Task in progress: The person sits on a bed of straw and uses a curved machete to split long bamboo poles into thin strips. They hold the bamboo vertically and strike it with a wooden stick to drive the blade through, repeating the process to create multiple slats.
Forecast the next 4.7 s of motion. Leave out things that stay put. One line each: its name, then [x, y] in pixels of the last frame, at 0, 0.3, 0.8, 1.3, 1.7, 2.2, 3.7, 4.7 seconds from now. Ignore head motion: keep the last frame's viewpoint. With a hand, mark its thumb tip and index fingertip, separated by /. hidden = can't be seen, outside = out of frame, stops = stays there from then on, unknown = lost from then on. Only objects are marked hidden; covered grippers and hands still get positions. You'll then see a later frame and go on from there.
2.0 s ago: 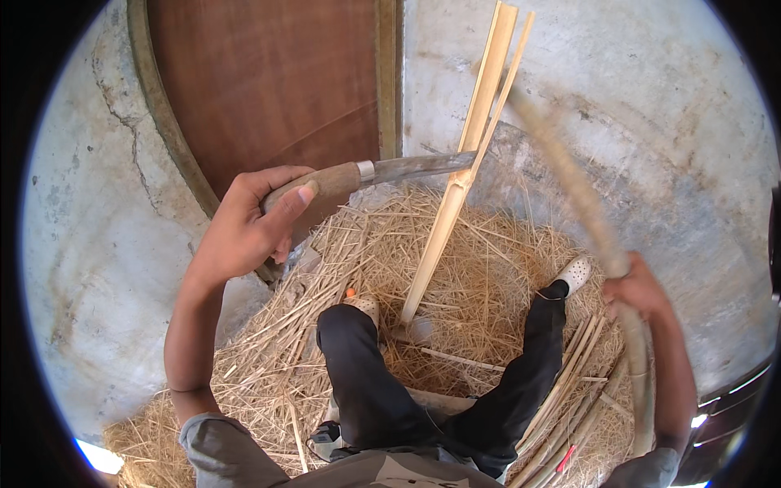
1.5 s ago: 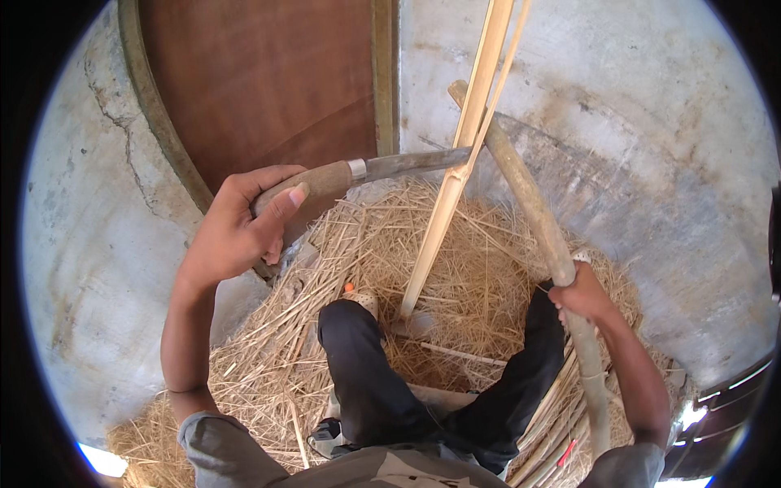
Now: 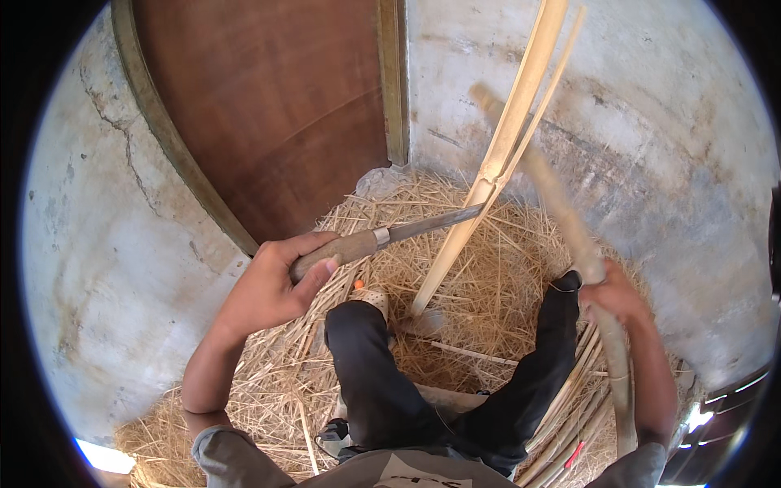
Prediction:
curved machete with wooden handle: [388, 235] [382, 231] [428, 297] [460, 303] [425, 299] [377, 280] [394, 318] [453, 314]
long round wooden stick: [588, 262] [631, 240] [588, 310] [573, 399] [578, 393] [611, 275] [613, 349] [580, 390]
wide split bamboo pole: [487, 181] [478, 172] [501, 178] [467, 163] [493, 167] [477, 173] [363, 165] [408, 162]
left hand: [334, 260]/[337, 240] [332, 261]/[334, 244] [405, 343]/[394, 311] [465, 367]/[448, 342] [416, 336]/[407, 322] [346, 311]/[340, 308] [413, 360]/[411, 357] [425, 354]/[415, 340]
right hand: [583, 293]/[585, 272] [604, 262]/[618, 245] [576, 349]/[583, 333] [538, 445]/[559, 440] [537, 438]/[556, 436] [584, 315]/[587, 301] [593, 371]/[611, 355] [452, 368]/[453, 362]

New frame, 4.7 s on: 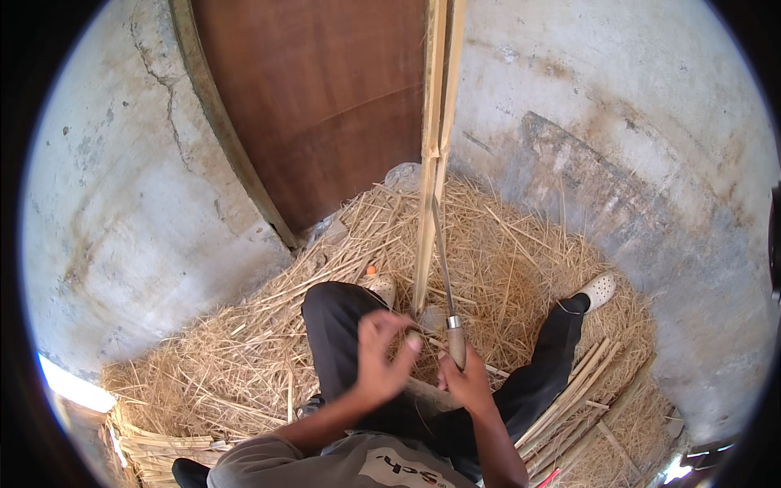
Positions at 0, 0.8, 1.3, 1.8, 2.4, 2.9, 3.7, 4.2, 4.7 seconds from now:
curved machete with wooden handle: [451, 307] [438, 324] [435, 268] [431, 301] [419, 307] [423, 321] [415, 326] [410, 306] [404, 320]
wide split bamboo pole: [431, 154] [406, 168] [432, 184] [418, 182] [423, 190] [417, 190] [421, 180] [444, 162] [449, 176]
left hand: [414, 338]/[407, 323] [422, 47]/[423, 61] [462, 55]/[462, 68] [470, 66]/[451, 74] [479, 68]/[461, 73] [481, 75]/[457, 80] [478, 68]/[453, 73] [408, 318]/[381, 300] [408, 334]/[397, 331]
right hand: [440, 361]/[443, 355] [421, 376]/[428, 372] [418, 315]/[428, 303] [415, 344]/[419, 341] [408, 334]/[413, 330] [411, 357]/[414, 352] [405, 348]/[410, 347] [385, 326]/[390, 329] [381, 340]/[391, 333]

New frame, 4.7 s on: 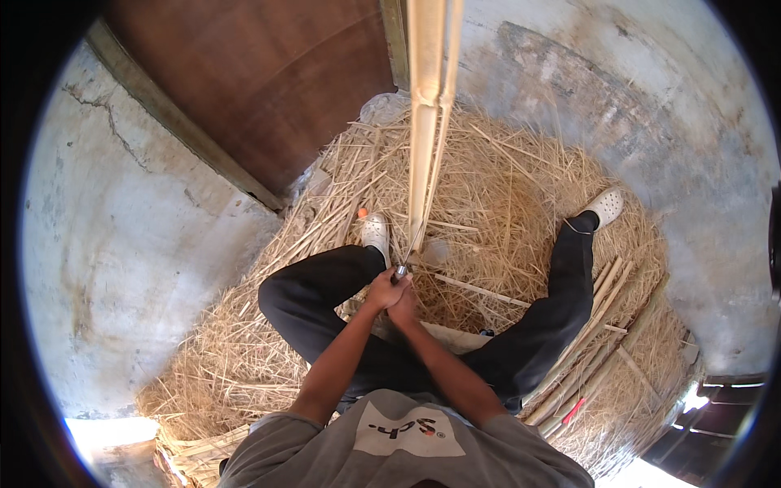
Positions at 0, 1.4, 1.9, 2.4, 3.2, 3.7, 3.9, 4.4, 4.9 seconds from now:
curved machete with wooden handle: [405, 262] [409, 234] [407, 234] [409, 231] [411, 238] [405, 259] stops
long round wooden stick: [589, 348] [589, 348] [589, 348] [589, 348] [591, 294] [531, 289] [507, 309] [514, 286] [533, 256]
wide split bamboo pole: [425, 100] [363, 90] [344, 87] [364, 75] [409, 90] [434, 119] [411, 88] [396, 79] [386, 80]
left hand: [412, 277]/[401, 276] [386, 274]/[380, 271] [379, 270]/[374, 268] [384, 271]/[378, 269] [386, 271]/[381, 269] [390, 282]/[379, 280] stops
right hand: [386, 288]/[395, 279] [537, 390]/[547, 399] [539, 417]/[550, 424] [523, 391]/[537, 390] [569, 349]/[590, 327] [524, 324]/[539, 303] [504, 322]/[514, 305] [507, 307]/[519, 288] [517, 288]/[533, 263]

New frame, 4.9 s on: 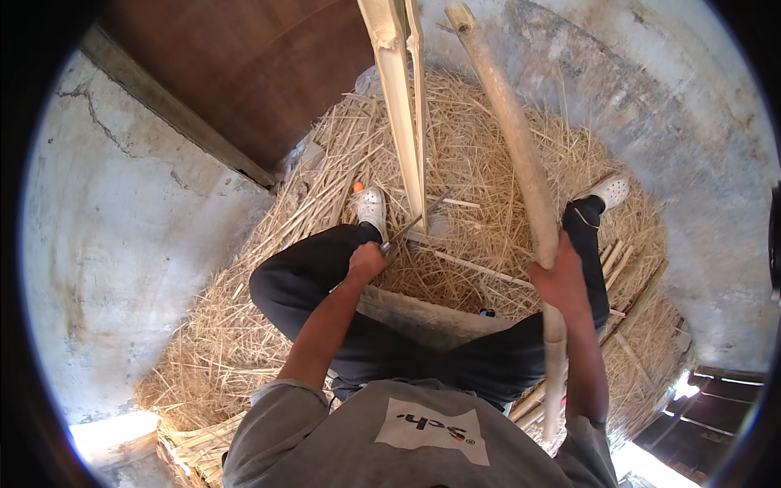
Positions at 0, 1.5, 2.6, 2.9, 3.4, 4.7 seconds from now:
curved machete with wooden handle: [406, 228] [408, 235] [412, 239] [414, 236] [436, 228] [451, 259]
long round wooden stick: [544, 238] [493, 284] [624, 332] [590, 348] [599, 344] [599, 344]
wide split bamboo pole: [389, 46] [441, 70] [451, 46] [475, 51] [478, 2] [466, 64]
left hand: [388, 254]/[380, 253] [386, 261]/[380, 257] [396, 268]/[387, 263] [397, 267]/[387, 261] [428, 257]/[419, 254] [467, 132]/[413, 76]
right hand: [526, 270]/[542, 245] [485, 300]/[495, 286] [588, 362]/[613, 356] [536, 386]/[555, 389] [561, 313]/[570, 309] [447, 271]/[454, 271]

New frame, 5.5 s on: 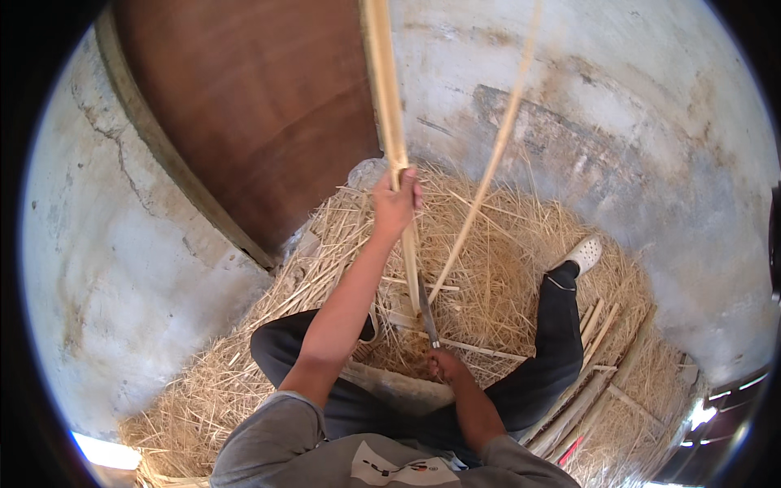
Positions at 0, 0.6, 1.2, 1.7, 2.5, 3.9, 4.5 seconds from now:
curved machete with wooden handle: [430, 323] [432, 341] [434, 330] [434, 346] [430, 296] [429, 288] [483, 304]
wide split bamboo pole: [398, 168] [388, 169] [373, 164] [362, 167] [341, 187] [363, 179] [328, 180]
thin bamboo strip: [503, 137] [503, 137] [472, 196] [418, 226] [412, 210] [414, 217] [453, 280]
left hand: [412, 166]/[414, 175] [403, 166]/[401, 173] [389, 162]/[388, 168] [377, 161]/[377, 168] [358, 183]/[364, 200] [379, 178]/[383, 195] [344, 179]/[351, 190]
right hand: [426, 354]/[430, 355] [429, 352]/[434, 356] [431, 352]/[433, 355] [433, 359]/[439, 358] [431, 309]/[438, 312] [428, 312]/[435, 309] [479, 347]/[484, 336]

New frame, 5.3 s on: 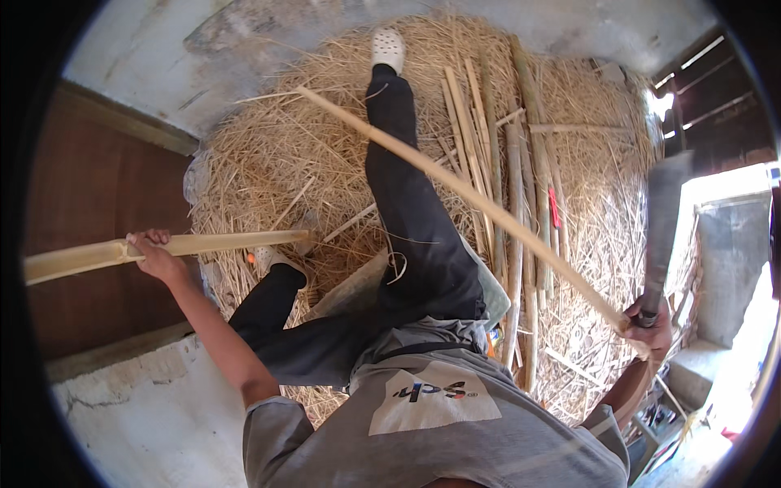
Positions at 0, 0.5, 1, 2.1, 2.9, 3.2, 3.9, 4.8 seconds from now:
curved machete with wooden handle: [659, 250] [556, 230] [525, 251] hidden hidden hidden hidden hidden
wide split bamboo pole: [129, 250] [133, 229] [135, 230] [183, 147] [185, 145] [183, 143] [179, 153] [180, 153]
thin bamboo strip: [476, 199] [524, 159] [498, 146] hidden hidden hidden hidden hidden
left hand: [132, 231]/[146, 234] [136, 212]/[150, 217] [138, 212]/[152, 216] [202, 140]/[213, 159] [202, 138]/[211, 155] [200, 137]/[211, 156] [199, 145]/[210, 162] [197, 144]/[211, 164]
right hand: [618, 334]/[631, 306] [549, 277]/[556, 269] [523, 280]/[529, 275] [84, 126]/[103, 102] [72, 108]/[95, 73] [89, 120]/[110, 85] [111, 141]/[105, 89] [58, 186]/[77, 146]

